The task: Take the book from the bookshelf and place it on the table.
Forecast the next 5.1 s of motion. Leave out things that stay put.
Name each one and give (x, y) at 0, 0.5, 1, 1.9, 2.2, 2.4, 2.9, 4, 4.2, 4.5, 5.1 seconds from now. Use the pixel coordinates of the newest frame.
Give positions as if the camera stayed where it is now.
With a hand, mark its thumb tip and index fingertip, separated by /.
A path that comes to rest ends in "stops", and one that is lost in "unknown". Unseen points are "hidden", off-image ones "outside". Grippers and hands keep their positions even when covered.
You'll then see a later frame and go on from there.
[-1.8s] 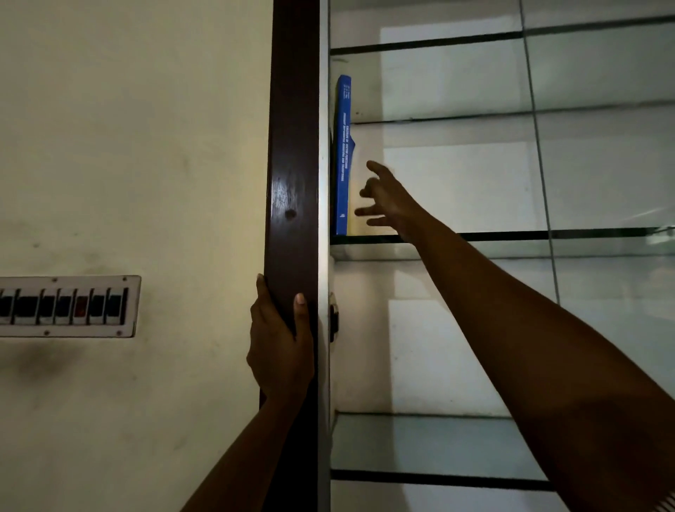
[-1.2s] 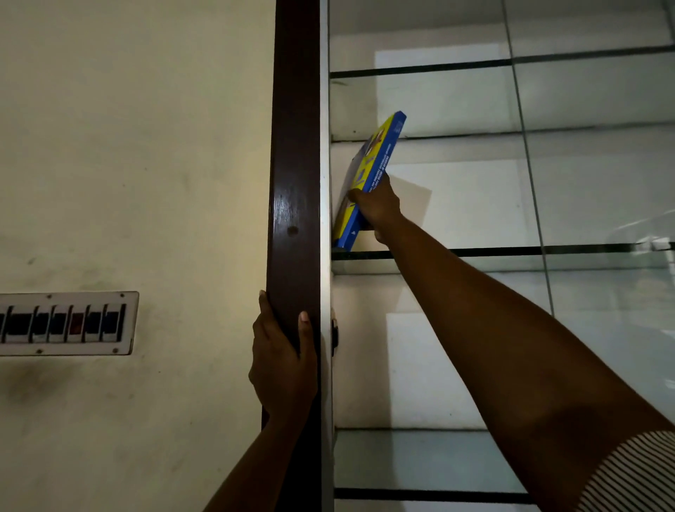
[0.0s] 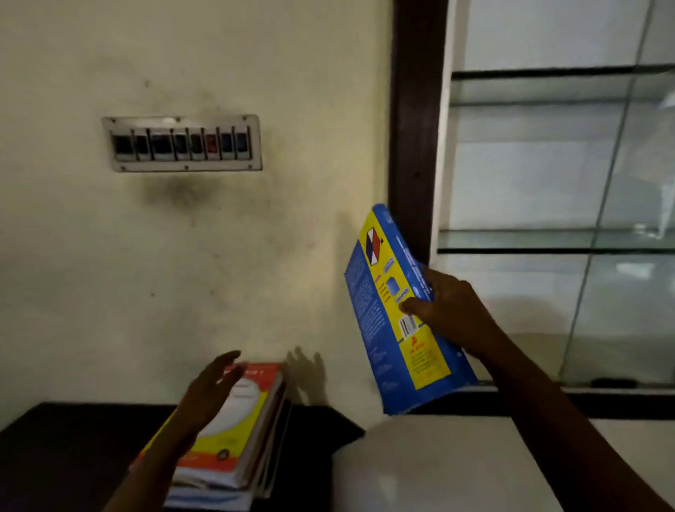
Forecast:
blue and yellow Mathematics II book: (401, 311) (246, 350) (232, 425) (217, 403) (221, 406) (221, 406) hidden hidden hidden hidden hidden
left hand: (237, 374)/(237, 359) (180, 392)/(187, 405) (167, 397)/(187, 404) (173, 433)/(175, 418) (298, 456)/(304, 437) (442, 442)/(443, 420) outside outside outside outside outside
right hand: (395, 308)/(392, 281) (242, 367)/(248, 340) (223, 406)/(239, 397) (261, 433)/(277, 422) (388, 460)/(380, 450) (551, 465)/(536, 451) outside outside outside outside outside

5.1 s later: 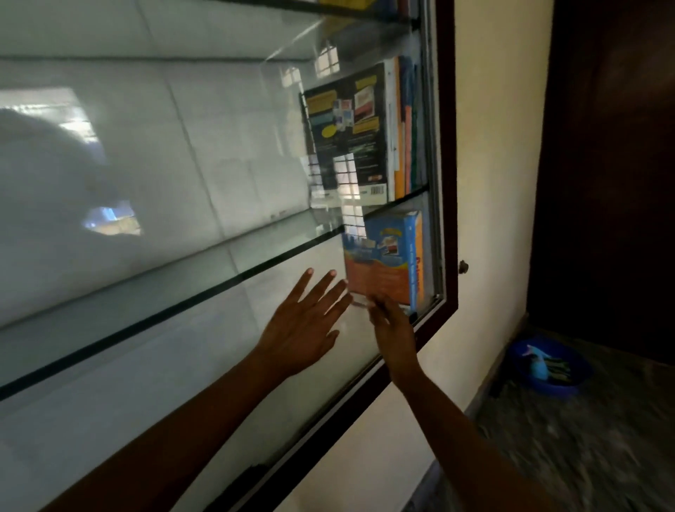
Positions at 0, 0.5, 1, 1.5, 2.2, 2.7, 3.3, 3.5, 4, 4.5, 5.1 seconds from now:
green Chemistry lab manual: (346, 137) (346, 137) (346, 137) (346, 137) (346, 137) (346, 137) (343, 141) (339, 143) (335, 146) (330, 142) (382, 155)
white and blue Engineering Mechanics book: (390, 129) (390, 129) (390, 129) (390, 129) (390, 129) (390, 129) (390, 129) (390, 129) (378, 133) (369, 136) (492, 134)
sliding glass door panel: (380, 195) (343, 214) (338, 212) (282, 229) (225, 257) (158, 175) stops
left hand: (334, 329)/(341, 294) (416, 259)/(412, 253) (403, 276)/(404, 263) (372, 293)/(379, 275) (338, 322)/(342, 296) (395, 197)/(378, 172) (362, 144)/(348, 134) (352, 146)/(347, 139) (347, 153)/(347, 147) (350, 150)/(329, 122) (401, 181)/(388, 109)
right hand: (369, 306)/(364, 292) (425, 261)/(418, 264) (422, 273)/(413, 271) (387, 302)/(382, 292) (354, 327)/(347, 315) (413, 185)/(406, 177) (407, 157)/(400, 147) (397, 156)/(392, 142) (376, 154)/(383, 137) (362, 155)/(374, 135) (498, 152)/(491, 137)

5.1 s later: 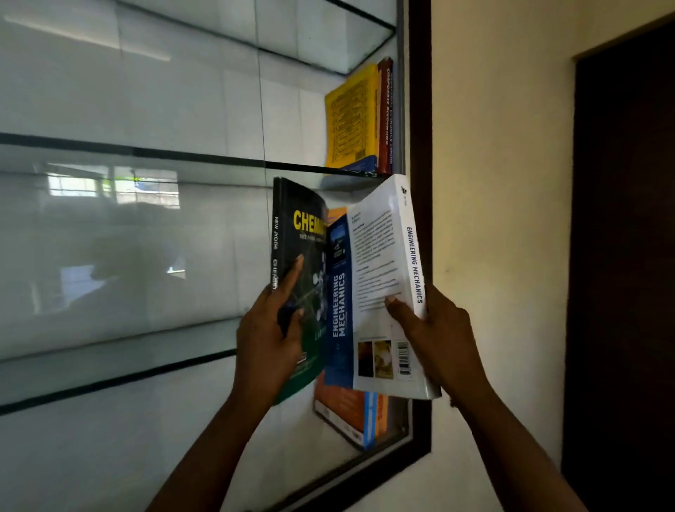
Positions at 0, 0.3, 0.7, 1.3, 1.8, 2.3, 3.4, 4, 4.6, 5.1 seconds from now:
green Chemistry lab manual: (299, 285) outside hidden hidden hidden hidden hidden hidden hidden hidden
white and blue Engineering Mechanics book: (380, 290) outside hidden hidden hidden hidden hidden hidden hidden hidden
left hand: (301, 313)/(283, 258) outside/(190, 469) unknown
right hand: (390, 306)/(398, 288) outside/(389, 472) unknown

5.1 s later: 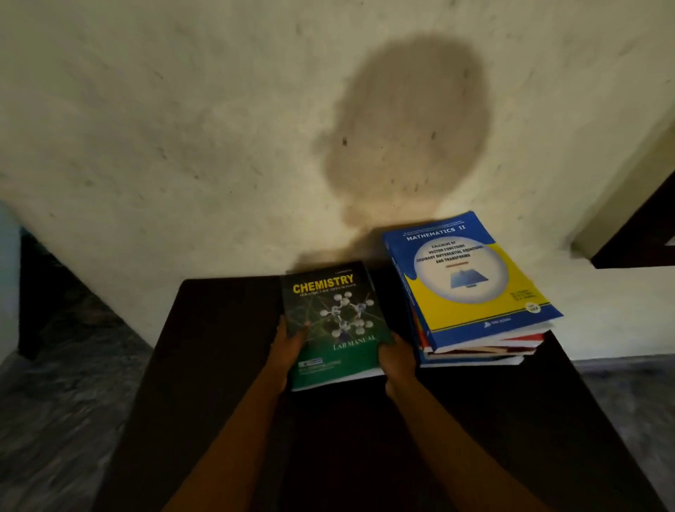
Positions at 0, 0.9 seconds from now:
green Chemistry lab manual: (335, 325) (427, 390)
left hand: (311, 322)/(294, 315) outside
right hand: (383, 345)/(380, 334) outside

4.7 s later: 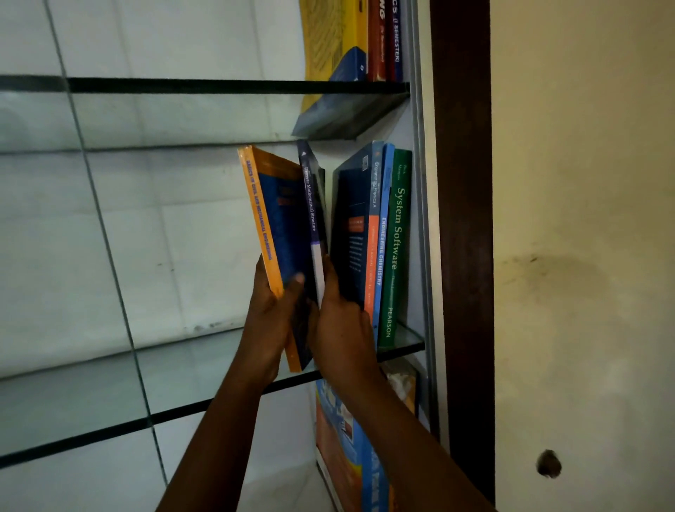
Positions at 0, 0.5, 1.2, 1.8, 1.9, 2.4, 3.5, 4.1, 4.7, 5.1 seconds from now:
orange and blue engineering book: (278, 253) (259, 257) hidden hidden hidden hidden hidden hidden hidden hidden
navy and white Discrete Mathematical Structure book: (314, 232) (334, 233) hidden hidden hidden hidden hidden hidden hidden hidden
left hand: (300, 277)/(287, 247) (269, 289)/(254, 247) unknown
right hand: (309, 293)/(329, 248) (322, 294)/(319, 260) unknown

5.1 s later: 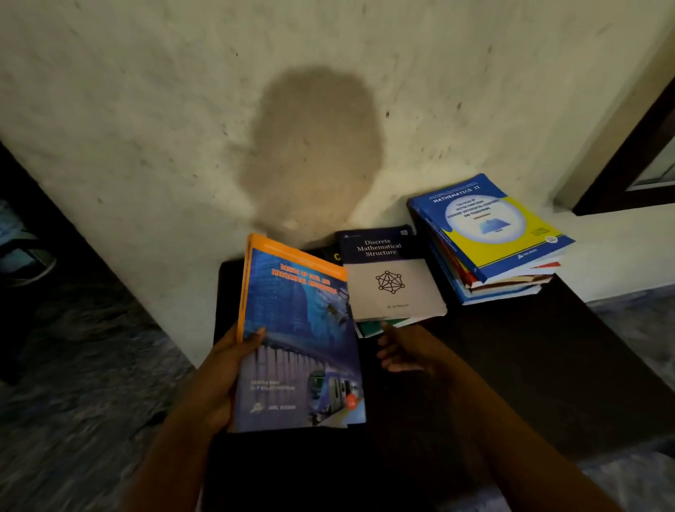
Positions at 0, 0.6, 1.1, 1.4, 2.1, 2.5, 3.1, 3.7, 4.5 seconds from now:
orange and blue engineering book: (297, 336) (386, 259) (389, 264) (403, 271) hidden hidden hidden hidden hidden
navy and white Discrete Mathematical Structure book: (388, 274) (421, 317) (421, 317) (421, 317) hidden hidden hidden hidden hidden
left hand: (271, 330)/(275, 323) (355, 266)/(352, 263) (358, 286)/(357, 275) (452, 336)/(458, 321) outside outside outside outside outside
right hand: (382, 323)/(379, 342) (420, 256)/(419, 258) (422, 294)/(438, 279) (497, 367)/(504, 365) outside outside outside outside outside

